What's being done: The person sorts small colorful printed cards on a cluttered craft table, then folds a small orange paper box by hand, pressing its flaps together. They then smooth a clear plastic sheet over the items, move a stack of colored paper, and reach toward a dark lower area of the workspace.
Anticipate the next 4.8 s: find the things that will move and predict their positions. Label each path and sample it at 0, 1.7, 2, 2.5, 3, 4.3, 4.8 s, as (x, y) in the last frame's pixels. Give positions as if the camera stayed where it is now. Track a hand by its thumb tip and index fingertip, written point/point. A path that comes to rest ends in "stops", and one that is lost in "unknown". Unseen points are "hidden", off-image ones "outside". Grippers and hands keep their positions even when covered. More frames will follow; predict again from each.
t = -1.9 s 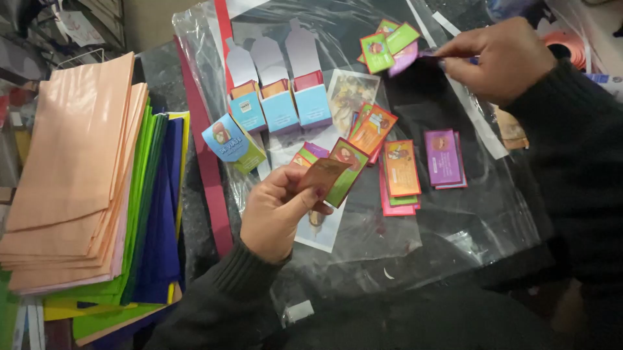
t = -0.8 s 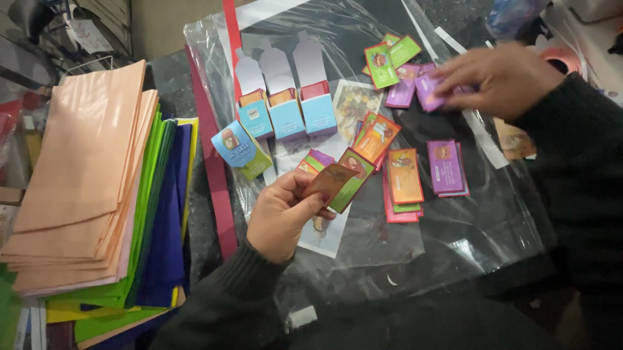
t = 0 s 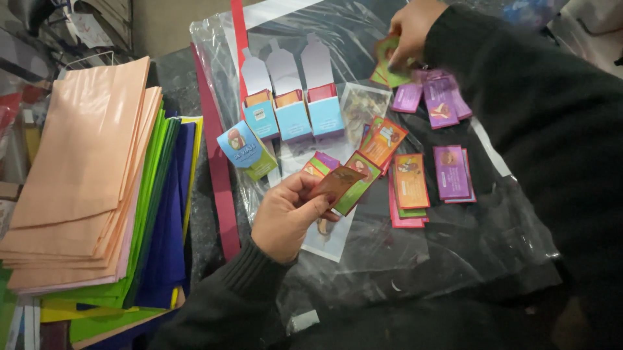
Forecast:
orange and green card pair: (346, 185) (431, 95) stops
loose green cards: (391, 63) (409, 42) stops
fanned multicolor card stack: (320, 166) (320, 166) (335, 185) (341, 180) (336, 188) (401, 173) (435, 131)
orange and pink card stack: (411, 185) (411, 185) (423, 193) (423, 202) (427, 202) (452, 200) (505, 130)
left hand: (327, 200)/(329, 189) (315, 190)/(316, 179) (331, 203)/(307, 167) (328, 200)/(313, 170) (329, 203)/(311, 182) (378, 163)/(370, 165) (403, 139)/(390, 118)
right hand: (392, 67)/(397, 36) (480, 89)/(476, 66) (418, 199)/(416, 159) (413, 201)/(409, 172) (426, 200)/(417, 175) (451, 195)/(442, 180) (505, 128)/(500, 109)

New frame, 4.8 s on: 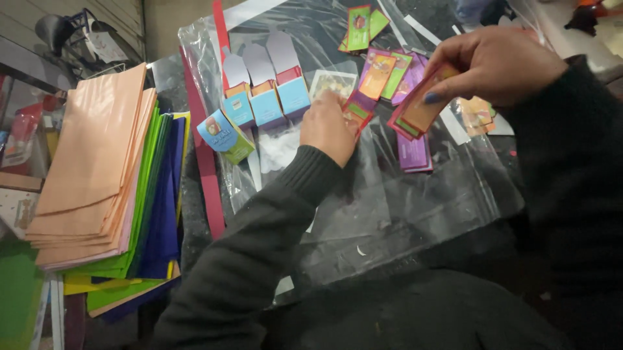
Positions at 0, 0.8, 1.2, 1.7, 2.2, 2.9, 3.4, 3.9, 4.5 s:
fanned multicolor card stack: (361, 107) (330, 113) (342, 134) (340, 138) (341, 138) hidden hidden hidden hidden
orange-topped card stack: (354, 122) (332, 150) (347, 170) (345, 172) (346, 171) hidden hidden hidden hidden
orange and pink card stack: (424, 101) (425, 123) (411, 143) (407, 151) (403, 162) (352, 158) (354, 157) (388, 143) (403, 134)
left hand: (353, 119)/(339, 101) (340, 118)/(343, 111) (353, 124)/(359, 132) (339, 105)/(355, 132) (327, 98)/(357, 131) (339, 111)/(368, 127) (364, 141)/(377, 138) (374, 146)/(389, 141) (373, 158)/(380, 168)
right hand: (431, 100)/(430, 84) (429, 120)/(422, 110) (411, 139)/(403, 124) (404, 148)/(401, 120) (407, 155)/(403, 143) (355, 202)/(329, 98) (352, 188)/(329, 98) (386, 162)/(356, 97) (400, 167)/(377, 103)

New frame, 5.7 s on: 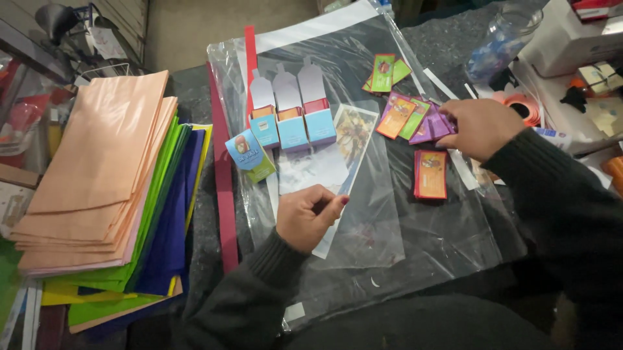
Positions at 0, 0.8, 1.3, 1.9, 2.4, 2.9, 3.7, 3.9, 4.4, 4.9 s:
orange and green card pair: (402, 118) (387, 102) (386, 87) stops
loose purple cards: (434, 123) (399, 112) (406, 98) stops
bunch of pale orange cards: (550, 129) (550, 129) (550, 129) (550, 129) (550, 129) (550, 129) (480, 150) (481, 151) (463, 136) (343, 190)
left hand: (345, 200)/(337, 209) (341, 202)/(336, 207) (341, 201)/(336, 206) (339, 195)/(334, 200) (340, 197)/(334, 205) (339, 198)/(335, 206) (337, 198)/(335, 205) (338, 199)/(335, 206) (340, 204)/(344, 196) (338, 200)/(350, 193)
right hand: (438, 141)/(443, 111) (408, 128)/(407, 103) (411, 115)/(422, 99) (365, 213)/(364, 201) (418, 323)/(399, 302) unknown

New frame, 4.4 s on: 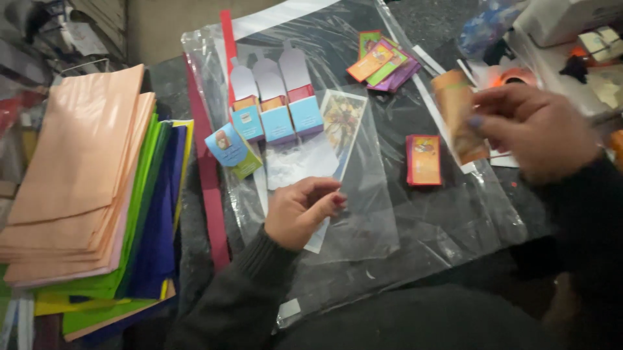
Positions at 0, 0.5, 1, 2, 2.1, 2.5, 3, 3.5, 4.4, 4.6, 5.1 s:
bunch of pale orange cards: (458, 116) (336, 181) (343, 186) (359, 200) (362, 200) (354, 179) (336, 186) (348, 184) (345, 175) (348, 182) (368, 166)
left hand: (334, 195)/(338, 185) (331, 190)/(344, 182) (333, 192)/(341, 190) (342, 210)/(344, 195) (344, 210)/(346, 195) (339, 200)/(339, 183) (335, 196)/(342, 187) (335, 194)/(343, 190) (316, 180)/(326, 184) (326, 187)/(332, 191) (307, 176)/(319, 179)
right hand: (479, 119)/(475, 101) (362, 181)/(350, 165) (361, 186)/(353, 183) (369, 192)/(353, 184) (367, 194)/(352, 184) (358, 191)/(353, 182) (355, 194)/(334, 167) (360, 182)/(355, 180) (362, 175)/(353, 166) (361, 177)/(352, 172) (374, 165)/(364, 157)

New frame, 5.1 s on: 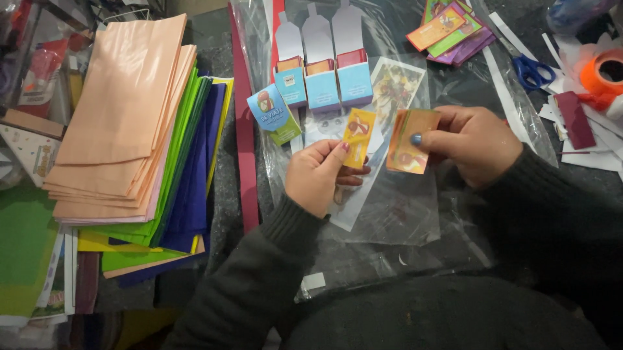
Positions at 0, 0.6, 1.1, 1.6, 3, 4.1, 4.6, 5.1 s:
yellow picture card: (357, 138) (367, 150) (373, 165) (373, 156) (380, 158) (384, 167) (376, 167) (358, 171)
yellow printed card: hidden hidden hidden hidden hidden hidden (392, 160) (422, 131)
left hand: (344, 146)/(356, 150) (362, 164)/(362, 154) (368, 163)/(363, 174) (356, 149)/(358, 165) (364, 158)/(371, 165) (367, 161)/(377, 163) (366, 163)/(369, 164) (353, 165)/(346, 172)
right hand: (419, 141)/(408, 131) (424, 141)/(414, 130) (414, 146)/(408, 131) (422, 138)/(423, 105) (407, 161)/(398, 167) (399, 166)/(393, 162) (404, 165)/(391, 165) (428, 134)/(419, 136)

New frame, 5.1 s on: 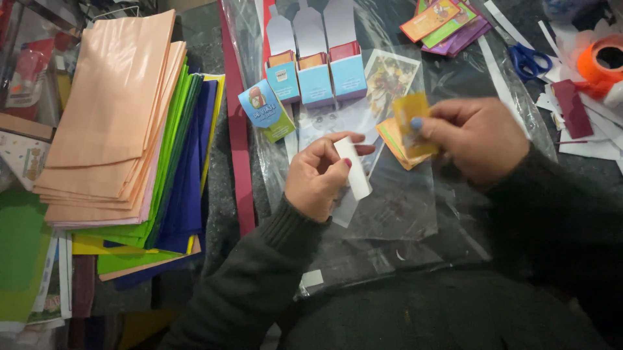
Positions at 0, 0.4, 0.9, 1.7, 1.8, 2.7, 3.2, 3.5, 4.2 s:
bunch of pale orange cards: (395, 147) (395, 147) (395, 147) (405, 132) (407, 133) (390, 142) (397, 163) (397, 191) (397, 168)
yellow picture card: (352, 168) (358, 164) (358, 162) (358, 148) (358, 148) (371, 176) (352, 171) (355, 171) (358, 177)
yellow printed card: (415, 125) (407, 136) (373, 153) (337, 149) (337, 148) (358, 146) (369, 144) (379, 146) (398, 117)
left hand: (347, 162)/(340, 169) (358, 156)/(359, 155) (355, 158)/(343, 129) (339, 145)/(336, 145) (339, 145)/(337, 144) (356, 157)/(360, 149) (350, 152)/(358, 148) (352, 155)/(363, 146) (355, 157)/(368, 147)
right hand: (421, 129)/(413, 131) (412, 135)/(408, 135) (387, 163)/(377, 158) (396, 158)/(402, 121) (397, 155)/(401, 120) (395, 154)/(395, 142) (387, 159)/(390, 145) (382, 164)/(382, 153) (398, 145)/(395, 123)

